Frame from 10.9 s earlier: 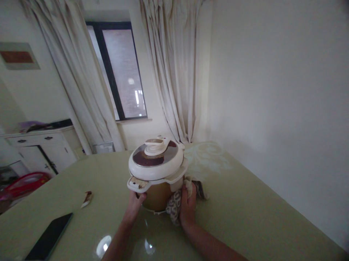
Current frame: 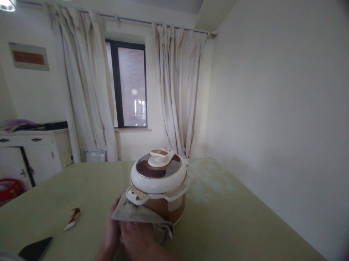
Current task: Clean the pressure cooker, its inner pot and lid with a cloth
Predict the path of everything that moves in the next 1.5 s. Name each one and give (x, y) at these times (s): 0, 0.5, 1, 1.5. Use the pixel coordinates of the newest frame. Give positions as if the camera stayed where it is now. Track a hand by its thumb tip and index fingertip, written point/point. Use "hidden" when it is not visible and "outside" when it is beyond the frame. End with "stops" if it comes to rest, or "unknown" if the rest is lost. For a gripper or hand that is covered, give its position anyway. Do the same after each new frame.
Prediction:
patterned cleaning cloth: (143, 217) (150, 225) (157, 232) (155, 228)
left hand: (118, 199)/(124, 196) (140, 185)/(130, 184) (147, 195)/(135, 188) (145, 195)/(133, 190)

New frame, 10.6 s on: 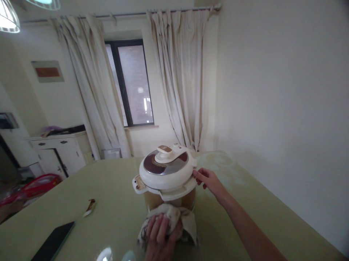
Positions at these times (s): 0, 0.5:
right hand: (193, 169)/(196, 177) (193, 172)/(194, 158)

